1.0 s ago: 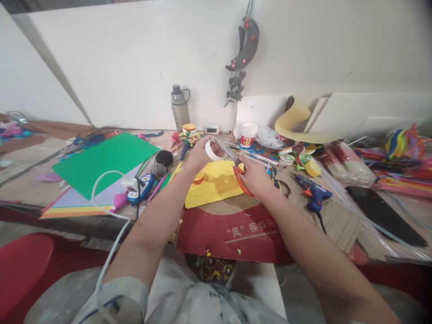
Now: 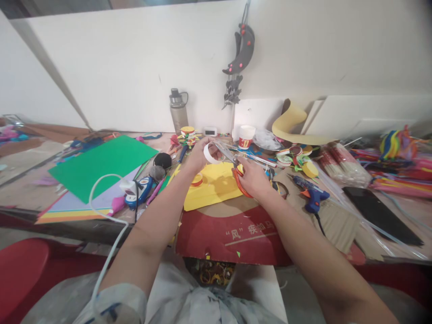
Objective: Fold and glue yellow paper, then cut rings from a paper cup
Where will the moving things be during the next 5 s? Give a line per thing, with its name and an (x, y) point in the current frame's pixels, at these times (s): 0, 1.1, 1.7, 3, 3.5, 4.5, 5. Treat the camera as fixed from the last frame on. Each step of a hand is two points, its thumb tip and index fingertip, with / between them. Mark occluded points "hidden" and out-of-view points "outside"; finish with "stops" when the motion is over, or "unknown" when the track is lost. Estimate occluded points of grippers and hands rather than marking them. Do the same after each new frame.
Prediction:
orange-handled scissors: (235, 163) (235, 163) (236, 164) (235, 164) (239, 162) (253, 155) (264, 156)
white paper ring: (214, 152) (214, 151) (215, 152) (212, 151) (212, 150) (227, 153) (239, 158)
left hand: (223, 146)/(216, 147) (220, 141)/(215, 144) (222, 144)/(216, 145) (223, 143)/(214, 144) (223, 145)/(218, 150) (234, 159)/(227, 152) (236, 158)/(236, 149)
right hand: (236, 170)/(234, 163) (236, 170)/(234, 164) (237, 169)/(235, 165) (237, 170)/(235, 164) (236, 167)/(234, 165) (237, 158)/(245, 151) (242, 155)/(248, 154)

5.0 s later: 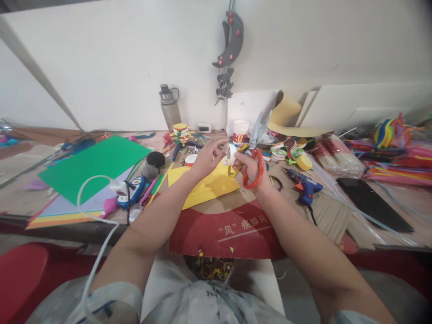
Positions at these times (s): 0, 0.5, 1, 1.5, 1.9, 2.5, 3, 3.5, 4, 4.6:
orange-handled scissors: (254, 151) (235, 155) (227, 160) stops
white paper ring: (231, 154) (205, 146) (207, 149) stops
left hand: (228, 154)/(228, 144) (214, 136)/(207, 138) (213, 137)/(207, 139) (213, 136)/(207, 140) (210, 135)/(204, 141) (207, 131)/(204, 142) (211, 134)/(207, 142) (214, 138)/(208, 142) stops
right hand: (232, 151)/(240, 149) (222, 157)/(227, 151) (225, 166)/(225, 162) (226, 166)/(227, 160) stops

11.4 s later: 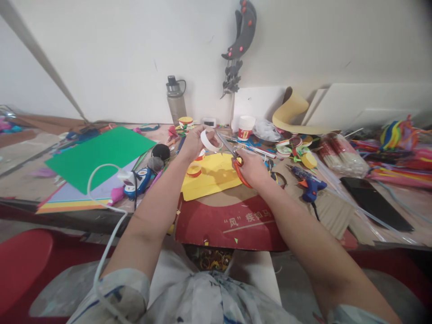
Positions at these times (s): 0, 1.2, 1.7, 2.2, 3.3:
orange-handled scissors: (235, 156) (249, 150) (243, 150) stops
white paper ring: (210, 140) (242, 154) (236, 156) (217, 147) (224, 160)
left hand: (221, 129)/(211, 134) (236, 148)/(229, 146) (233, 148)/(230, 148) (209, 143)/(211, 138) (197, 152)/(193, 154)
right hand: (235, 161)/(234, 157) (231, 150)/(240, 150) (232, 147)/(235, 151) (238, 150)/(240, 147) (233, 150)/(235, 145)

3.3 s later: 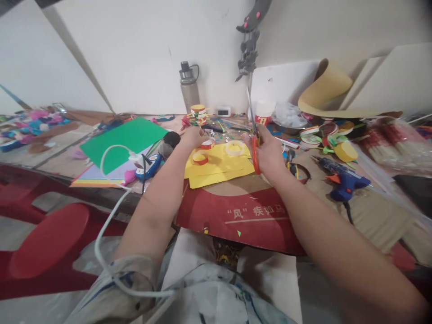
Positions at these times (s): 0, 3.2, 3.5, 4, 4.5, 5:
left hand: (207, 140)/(203, 142) (224, 105)/(227, 100) (233, 117)/(231, 103) (233, 118)/(232, 101) (229, 111)/(230, 102) (225, 106)/(228, 105)
right hand: (242, 134)/(246, 130) (247, 129)/(252, 124) (245, 141)/(246, 133) (248, 141)/(248, 132) stops

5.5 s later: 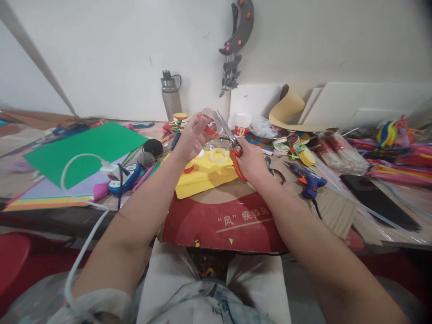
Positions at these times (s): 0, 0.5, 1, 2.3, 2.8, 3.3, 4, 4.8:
left hand: (206, 113)/(210, 115) (207, 113)/(215, 118) (197, 105)/(213, 116) (202, 110)/(217, 121) (196, 107)/(215, 121) (210, 117)/(212, 116) (204, 112)/(212, 118) (197, 111)/(211, 117)

